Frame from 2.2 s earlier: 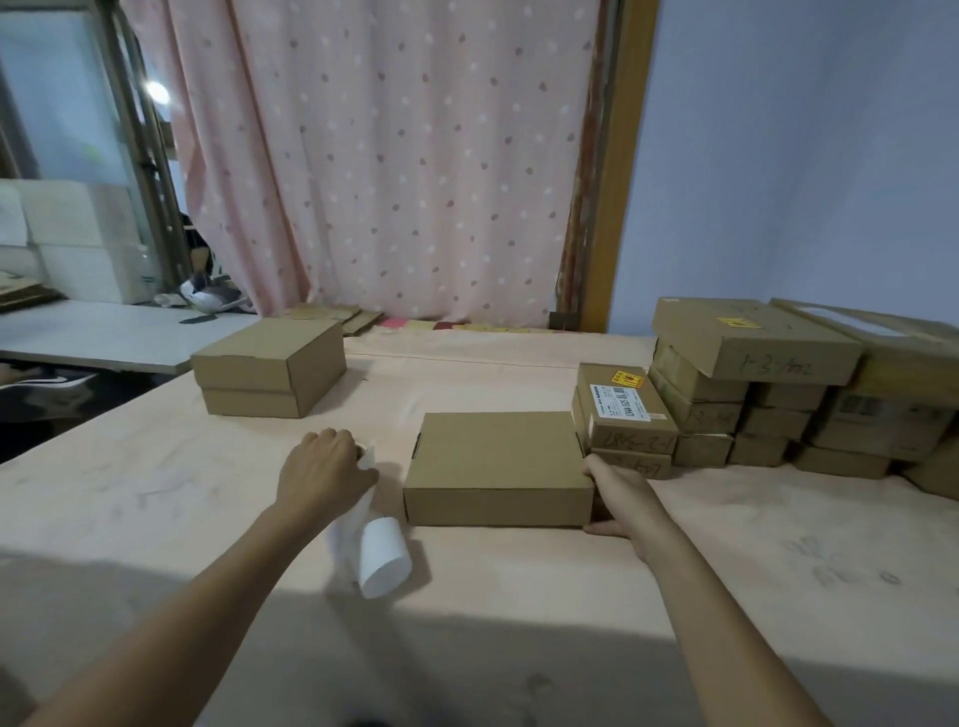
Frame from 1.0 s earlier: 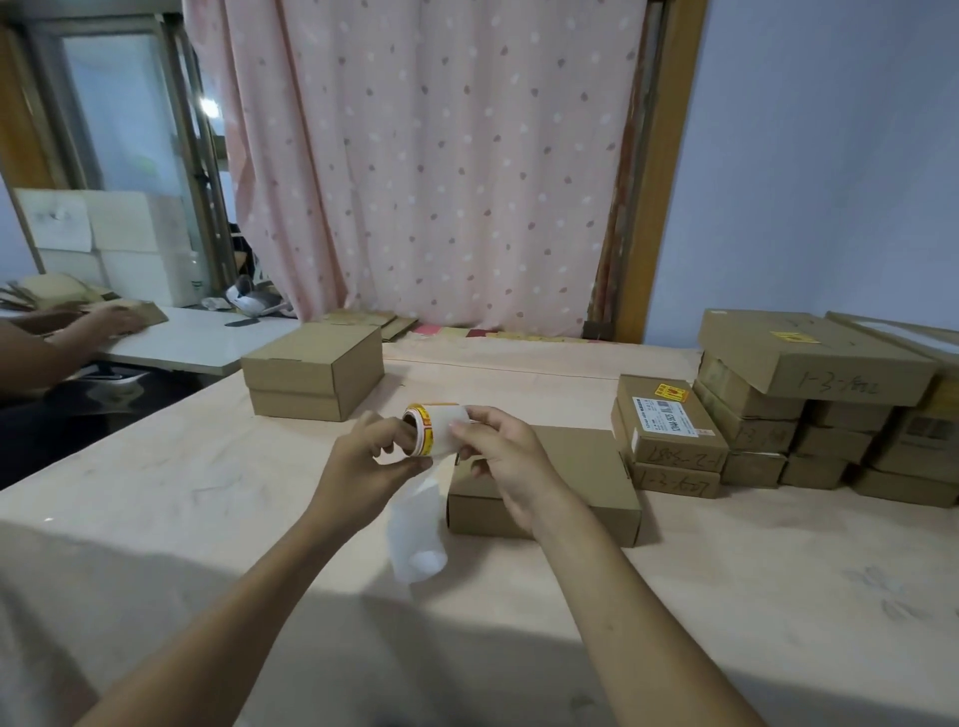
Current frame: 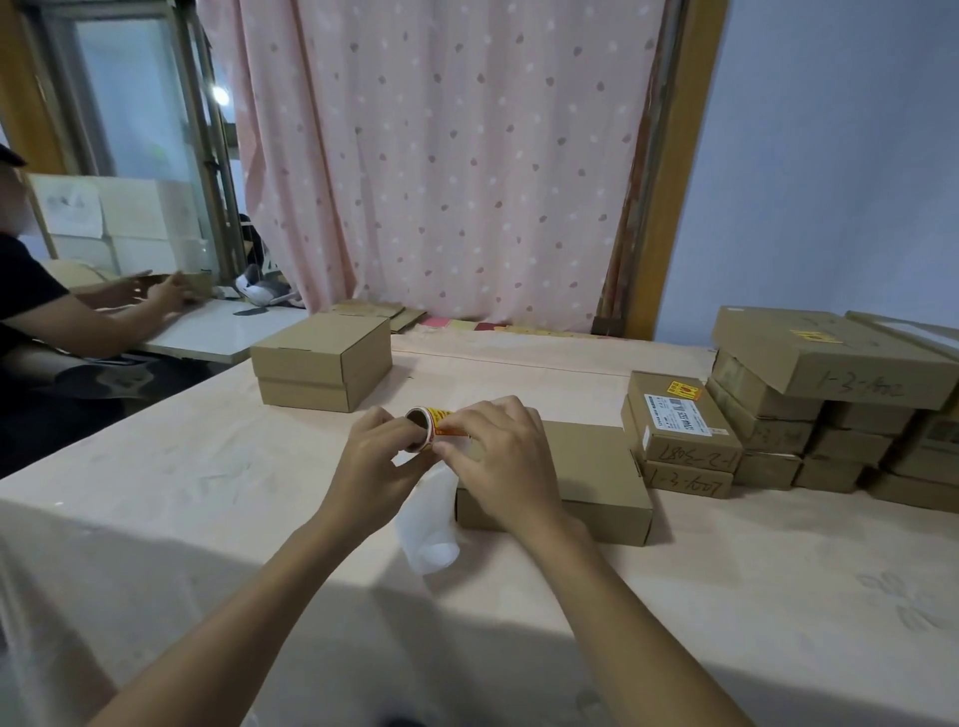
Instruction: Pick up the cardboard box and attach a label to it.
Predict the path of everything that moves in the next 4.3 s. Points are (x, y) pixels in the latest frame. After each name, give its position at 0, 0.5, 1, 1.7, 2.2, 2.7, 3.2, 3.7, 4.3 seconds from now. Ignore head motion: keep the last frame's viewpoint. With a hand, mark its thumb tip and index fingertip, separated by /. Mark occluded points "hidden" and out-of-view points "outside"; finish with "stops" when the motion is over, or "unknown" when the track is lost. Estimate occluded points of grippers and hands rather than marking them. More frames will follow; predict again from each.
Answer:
roll of labels with white backing strip: (430, 429) (415, 427) (415, 431) (362, 451) (371, 466) (362, 475) stops
yellow and red fragile label: (439, 421) (432, 420) (448, 426) (491, 412) (505, 435) (526, 443) (579, 456) (594, 464) (591, 473)
left hand: (437, 446)/(416, 458) (419, 439)/(405, 450) (407, 456)/(400, 453) (350, 460)/(339, 465) (363, 479)/(365, 467) (517, 425)/(523, 447) (572, 451)/(568, 469) (582, 465)/(580, 444) (578, 465)/(587, 459)
right hand: (436, 438)/(444, 423) (431, 443)/(438, 429) (466, 423)/(467, 426) (519, 412)/(516, 413) (530, 433)/(529, 435) (540, 442)/(540, 444) (603, 453)/(610, 448) (608, 458)/(611, 454) (603, 465)/(600, 460)

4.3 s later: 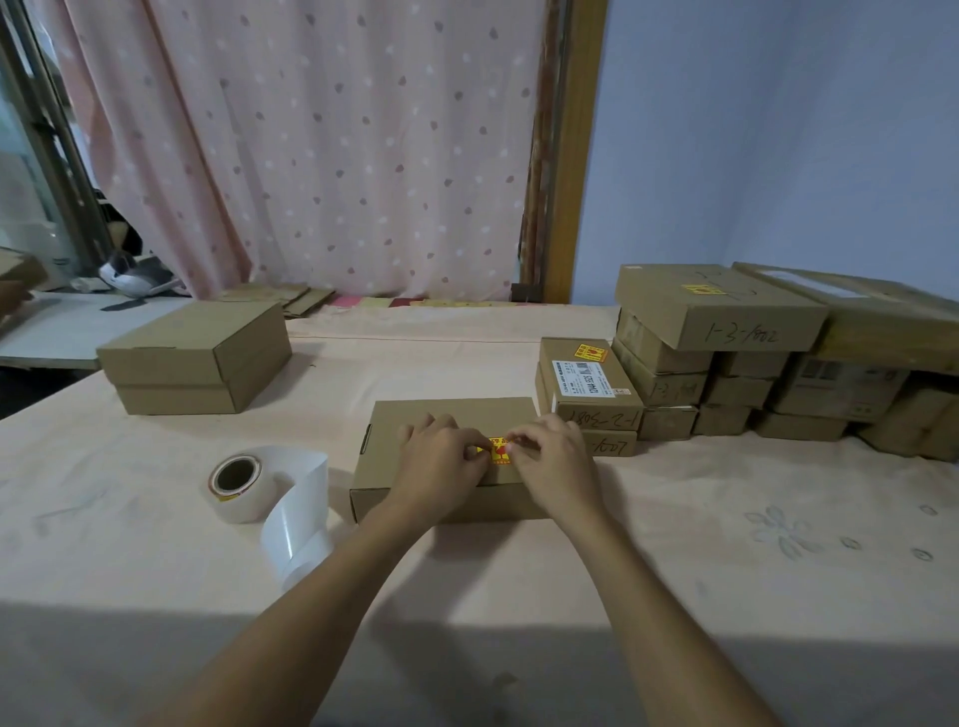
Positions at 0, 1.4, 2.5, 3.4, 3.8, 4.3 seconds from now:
flat brown cardboard box: (457, 457) (500, 366) (586, 361) (597, 360) stops
yellow and red fragile label: (499, 450) (509, 394) (574, 355) (582, 355) stops
left hand: (483, 444)/(493, 436) (403, 368)/(356, 351) (552, 367)/(538, 374) (442, 369)/(433, 364) (240, 380)/(223, 373) (107, 391)/(85, 394)
right hand: (510, 440)/(507, 435) (568, 390)/(563, 388) (635, 377)/(605, 429) (466, 392)/(461, 405) (287, 374)/(316, 353) (196, 369)/(235, 336)

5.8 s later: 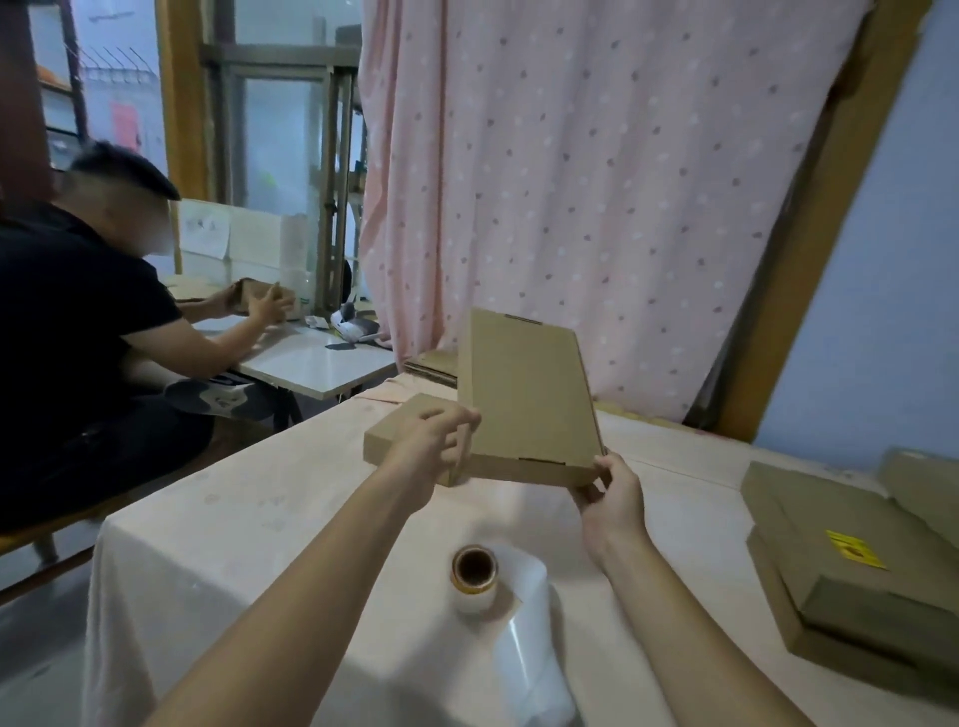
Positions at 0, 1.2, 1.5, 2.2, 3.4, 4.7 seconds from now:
roll of labels with white backing strip: (474, 579) (474, 579) (474, 579) (474, 579) (500, 598) (623, 556)
cardboard box with handwritten characters on lid: (527, 397) (737, 642) (733, 715) (744, 561) (698, 665) outside
left hand: (481, 415)/(469, 414) (642, 611)/(613, 563) (666, 580)/(643, 568) (697, 576)/(622, 549) (542, 561)/(532, 557) (618, 607)/(627, 579)
right hand: (588, 468)/(579, 450) (848, 651)/(814, 646) (849, 627)/(798, 603) (841, 622)/(800, 595) (792, 646)/(782, 653) (666, 566)/(661, 579)

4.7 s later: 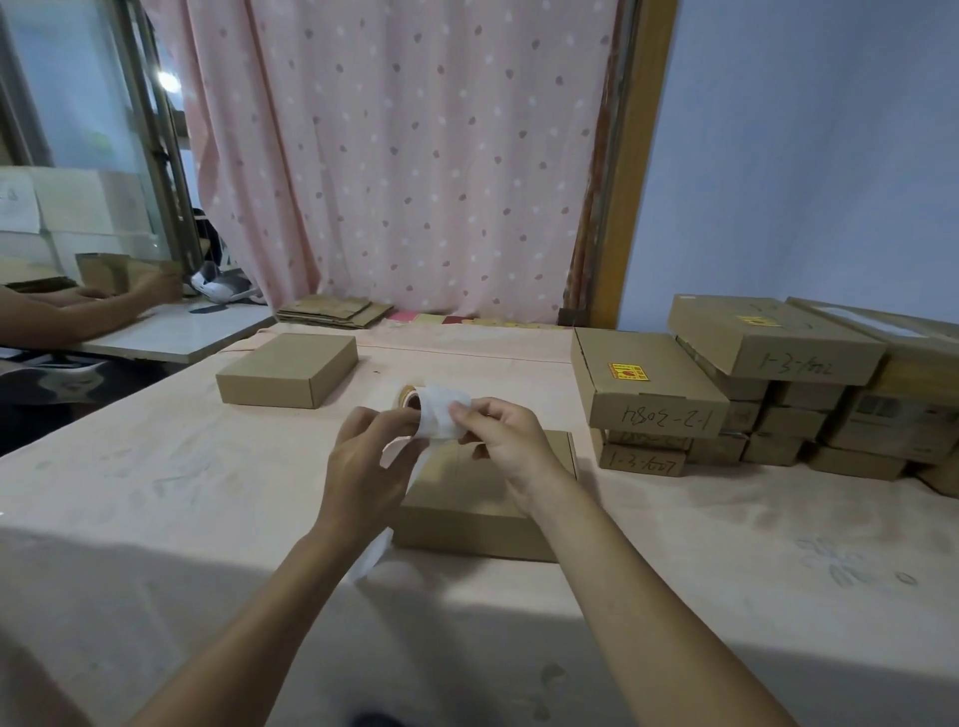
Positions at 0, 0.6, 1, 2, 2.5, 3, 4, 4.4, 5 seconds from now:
roll of labels with white backing strip: (433, 412) (411, 410) (371, 401) (326, 413) (344, 414) (331, 416) (323, 425) (335, 433) (348, 443)
yellow and red fragile label: hidden hidden hidden hidden (355, 396) (353, 405) (354, 418) (368, 425) (407, 420)
left hand: (419, 448)/(415, 420) (418, 414)/(420, 409) (380, 434)/(373, 417) (335, 431)/(329, 419) (346, 457)/(359, 425) (346, 438)/(335, 443) (344, 443)/(329, 444) (334, 461)/(328, 452) (338, 468)/(333, 460)
right hand: (453, 405)/(452, 418) (417, 439)/(431, 413) (389, 420)/(389, 409) (348, 444)/(349, 426) (372, 428)/(369, 416) (346, 435)/(350, 383) (341, 434)/(348, 411) (377, 416)/(374, 418) (435, 406)/(430, 417)

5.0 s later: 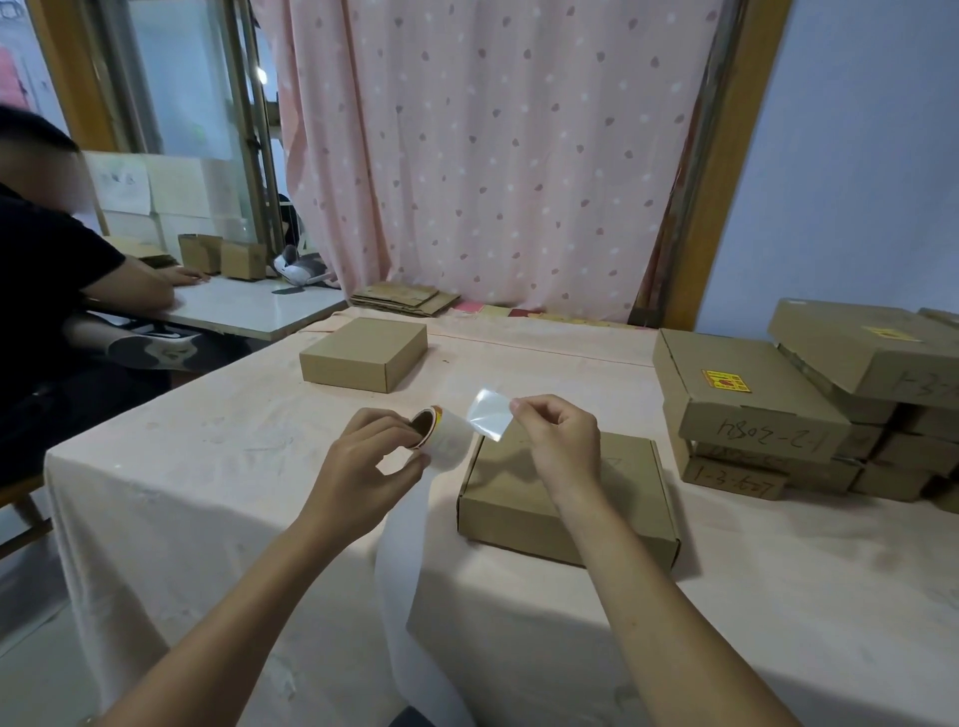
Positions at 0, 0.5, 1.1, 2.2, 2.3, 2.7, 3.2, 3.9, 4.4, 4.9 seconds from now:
roll of labels with white backing strip: (437, 433) (400, 469) hidden (408, 474) stops
cardboard box with handwritten characters on lid: (569, 495) (569, 495) (569, 495) (569, 495) (569, 495) (569, 495) (568, 492) (565, 380) (679, 328) (726, 363)
yellow and red fragile label: (490, 414) (513, 414) (543, 424) (631, 491) (630, 490) (632, 493) (631, 494) (637, 392) (710, 333) (755, 355)
left hand: (421, 457)/(417, 448) (395, 472)/(392, 475) (506, 432)/(506, 446) (614, 496)/(612, 496) (622, 497)/(610, 494) (600, 486)/(589, 482) (486, 461)/(469, 473) (460, 343)/(438, 359) (673, 341)/(644, 334) (698, 338)/(689, 354)
right hand: (519, 403)/(513, 413) (540, 405)/(532, 416) (565, 418)/(559, 425) (634, 492)/(634, 497) (637, 492)/(635, 495) (647, 489)/(642, 472) (655, 490)/(655, 498) (674, 394)/(660, 396) (748, 357)/(750, 375) (813, 419)/(815, 415)

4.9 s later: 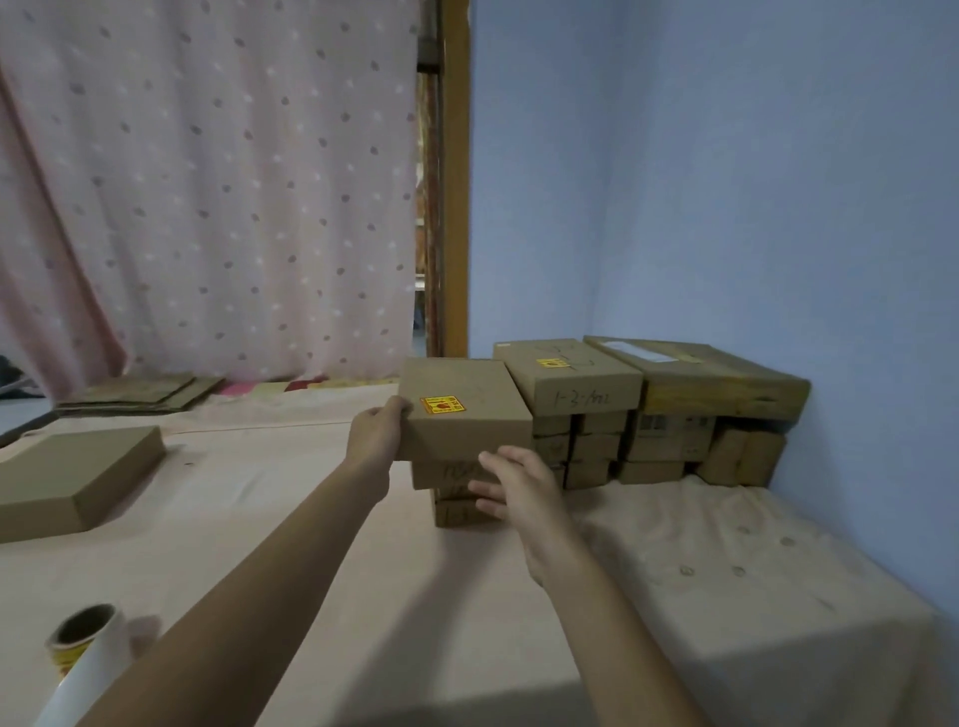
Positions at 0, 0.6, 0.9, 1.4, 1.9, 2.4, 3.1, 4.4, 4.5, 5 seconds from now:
cardboard box with handwritten characters on lid: (462, 405) (470, 399) (473, 399) (489, 398) stops
small cardboard box with handwritten numbers: (72, 478) (72, 478) (72, 478) (72, 478) (72, 478) (72, 478) (57, 478) (311, 517) (317, 524) (310, 530)
left hand: (403, 397)/(405, 411) (405, 399)/(414, 409) (405, 399)/(428, 407) (351, 431)/(359, 441) (85, 498)/(93, 502) outside outside (187, 600)/(224, 533) (204, 624)/(233, 541) (215, 596)/(224, 543)
right hand: (482, 452)/(494, 445) (476, 486)/(474, 487) (468, 496)/(464, 499) (359, 495)/(356, 495) (127, 507)/(160, 469) (70, 508)/(114, 474) (62, 491)/(85, 492) (365, 495)/(369, 505) stops

